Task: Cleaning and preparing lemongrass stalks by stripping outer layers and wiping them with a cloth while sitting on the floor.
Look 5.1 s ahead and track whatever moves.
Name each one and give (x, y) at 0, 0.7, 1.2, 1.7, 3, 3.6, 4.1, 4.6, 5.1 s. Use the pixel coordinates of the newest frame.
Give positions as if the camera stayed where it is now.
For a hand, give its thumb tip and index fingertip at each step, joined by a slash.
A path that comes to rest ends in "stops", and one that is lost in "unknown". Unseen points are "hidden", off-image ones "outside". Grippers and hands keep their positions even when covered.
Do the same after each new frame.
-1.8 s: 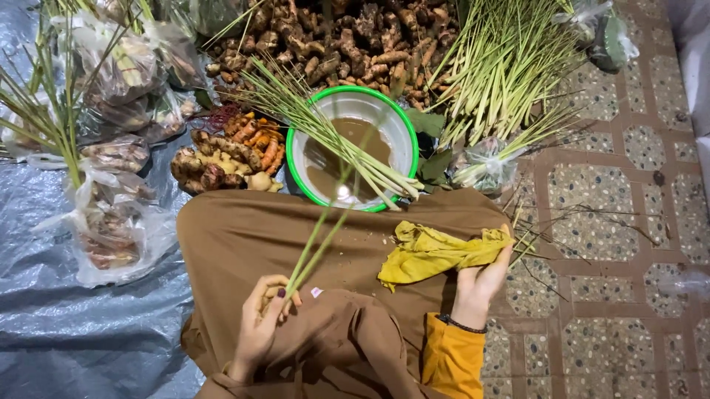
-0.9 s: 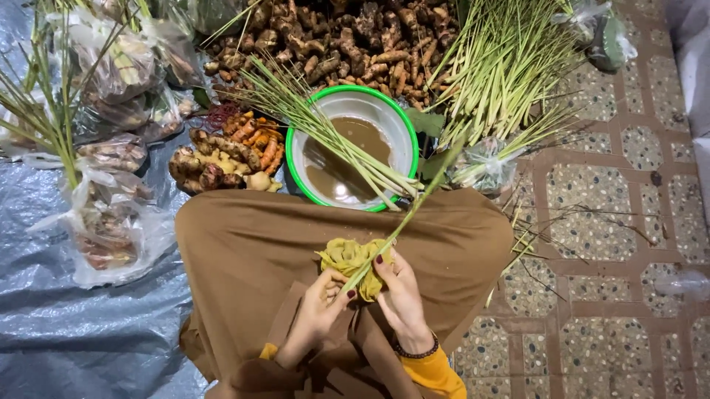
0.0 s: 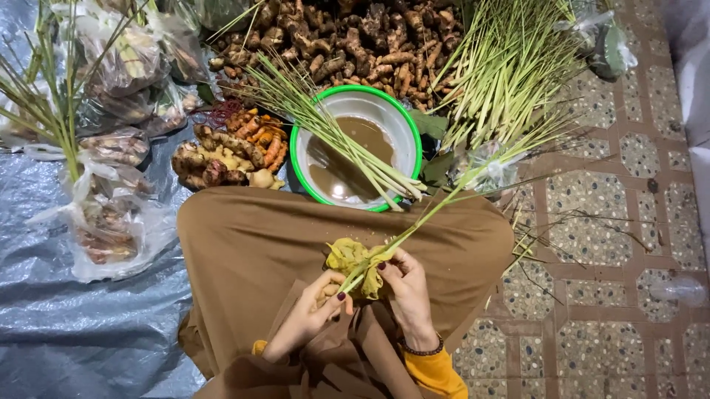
yellow cloth: (357, 264) (397, 258) (386, 256) (385, 258) (407, 251) (408, 250) (411, 250) (404, 248) (374, 255)
lemongrass stalk: (413, 228) (409, 258) (406, 246) (401, 250) (387, 270) (370, 273) (359, 277) (355, 255) (386, 246)
left hand: (344, 296)/(350, 287) (334, 304)/(339, 301) (339, 307)/(348, 296) (336, 301)/(342, 299) (313, 313)/(321, 321) (280, 313)/(290, 321) (271, 314)/(282, 320) (295, 295)/(305, 291) (327, 294)/(331, 284)
right hand: (378, 267)/(376, 252) (442, 248)/(440, 234) (409, 253)/(404, 237) (406, 257)/(406, 245) (461, 244)/(459, 232) (461, 243)/(460, 229) (470, 239)/(466, 226) (439, 244)/(432, 233) (397, 271)/(386, 248)

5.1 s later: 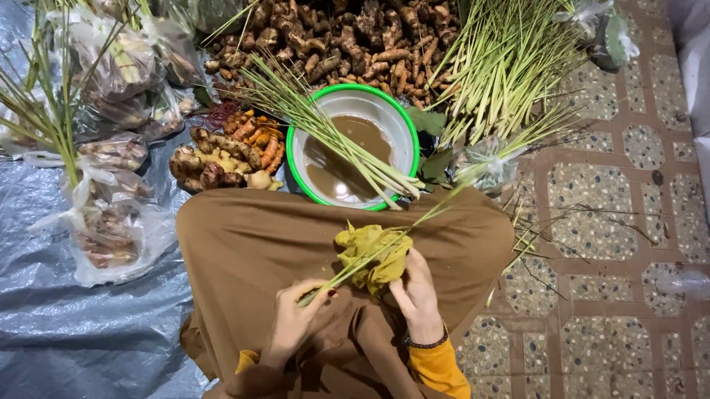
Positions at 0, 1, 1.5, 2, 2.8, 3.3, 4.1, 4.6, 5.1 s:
yellow cloth: (374, 255) (357, 258) (373, 258) (374, 255) (380, 255) (383, 251) (393, 249) (401, 247) (399, 252)
lemongrass stalk: (386, 246) (390, 237) (392, 257) (376, 271) (379, 277) (382, 274) (386, 282) (380, 292) (281, 251)
left hand: (327, 295)/(331, 284) (342, 294)/(347, 286) (348, 301)/(353, 297) (351, 306)/(350, 297) (352, 313)/(351, 302) (340, 311)/(344, 316) (342, 322)/(339, 332) (329, 329)/(324, 342) (261, 290)/(284, 290)
right hand: (397, 271)/(386, 248) (377, 263)/(366, 251) (405, 252)/(399, 239) (406, 250)/(398, 237) (421, 243)/(414, 234) (430, 241)/(425, 232) (446, 236)/(443, 231) (461, 233)/(459, 229) (428, 246)/(426, 232)

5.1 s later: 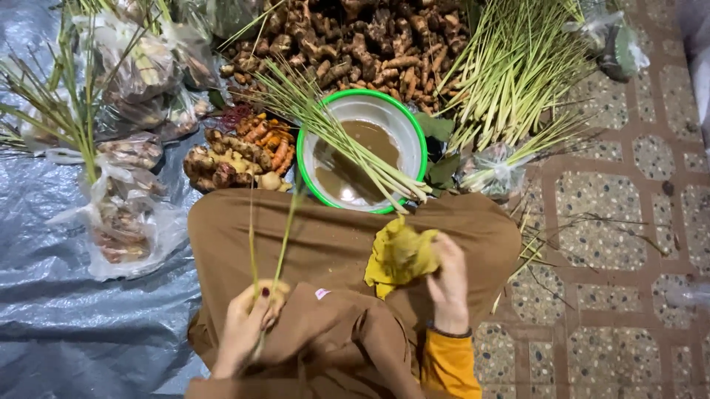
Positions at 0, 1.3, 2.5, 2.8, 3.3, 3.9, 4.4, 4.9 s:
yellow cloth: (399, 255) (361, 251) stops
lemongrass stalk: (283, 253) (300, 177) (261, 171) (236, 187) (332, 218) (263, 188) (235, 185) (236, 175)
lemongrass outer layer strip: hidden (330, 202) (328, 204) (334, 204) (351, 194) (363, 194) (350, 205) (372, 199)
left hand: (263, 291)/(285, 291) (340, 250)/(337, 239) (337, 251)/(335, 246) (336, 251)/(335, 247) (345, 253)/(344, 249) (325, 248)/(328, 244) (290, 236)/(292, 231) (299, 235)/(298, 230)
right hand: (429, 250)/(426, 236) (347, 269)/(346, 262) (348, 260)/(347, 259) (353, 254)/(352, 254) (347, 256)/(350, 255) (351, 248)/(350, 256) (350, 259)/(349, 268) (371, 257)/(372, 247)

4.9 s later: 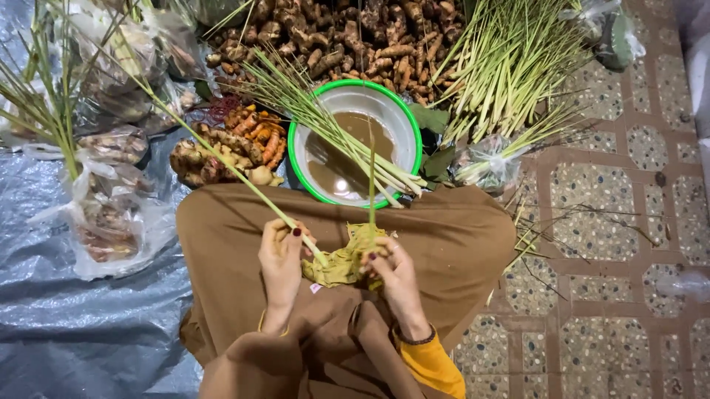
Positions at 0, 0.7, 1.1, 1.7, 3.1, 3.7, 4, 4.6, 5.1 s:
lemongrass stalk: (233, 170) (271, 156) (267, 162) (264, 159) (256, 164) (260, 174) (262, 177) (237, 201) (262, 158)
lemongrass outer layer strip: (372, 194) (519, 239) stops
left hand: (297, 231)/(297, 225) (337, 236)/(336, 231) (346, 241)/(342, 235) (342, 242)/(335, 240) (347, 246)/(341, 239) (343, 243)/(337, 239) (342, 242)/(336, 238) (345, 248)/(337, 246) (342, 244)/(333, 242)
right hand: (371, 253)/(372, 242) (513, 262)/(518, 256) (448, 243)/(451, 226) (354, 262)/(357, 260) (353, 269)/(354, 257) (351, 262)/(354, 264) (358, 258)/(358, 267) (364, 258)/(363, 265) (355, 266)/(354, 261)

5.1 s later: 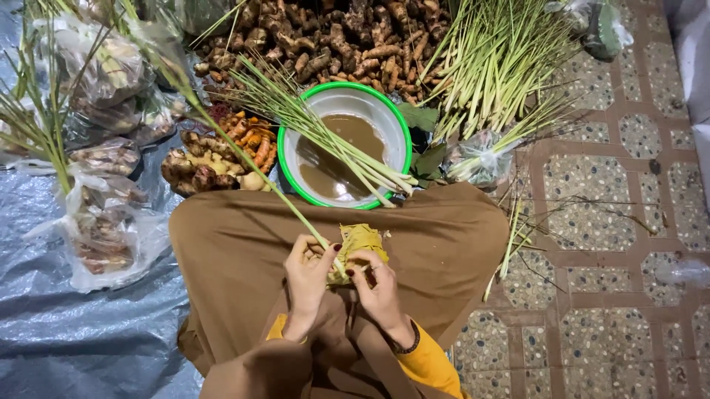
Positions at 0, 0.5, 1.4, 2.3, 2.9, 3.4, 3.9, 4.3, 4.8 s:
lemongrass stalk: (250, 164) (292, 152) (317, 162) (325, 160) (329, 169) stops
left hand: (336, 246)/(327, 245) (347, 234)/(338, 236) (366, 211)/(361, 215) (357, 209)/(360, 210) (343, 204)/(356, 208) (346, 214)/(364, 205) (325, 206)/(347, 202) (340, 212)/(365, 209) (333, 207)/(362, 207)
right hand: (349, 267)/(347, 263) (349, 256)/(351, 251) (392, 228)/(384, 230) (435, 330)/(427, 340) (476, 223)/(472, 231) (352, 258)/(350, 229) (343, 258)/(337, 248) (351, 250)/(341, 245) (344, 257)/(342, 250)

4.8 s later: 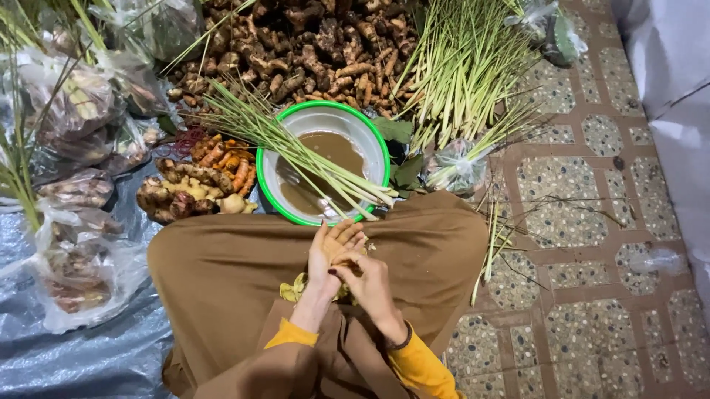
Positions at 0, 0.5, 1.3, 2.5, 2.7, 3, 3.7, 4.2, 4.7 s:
left hand: (319, 221)/(349, 219) (308, 219)/(343, 209) (322, 231)/(357, 229) (332, 235)/(358, 231) (325, 233)/(348, 229) (327, 234)/(342, 227) (358, 234)/(368, 218) (370, 256)/(384, 239) (357, 242)/(375, 216)
right hand: (333, 270)/(330, 264) (327, 268)/(330, 270) (330, 276)/(329, 280) (339, 261)/(338, 263) (337, 262)/(333, 264) (347, 262)/(335, 253) (367, 234)/(376, 192) (396, 240)/(406, 195) (389, 261)/(405, 213)

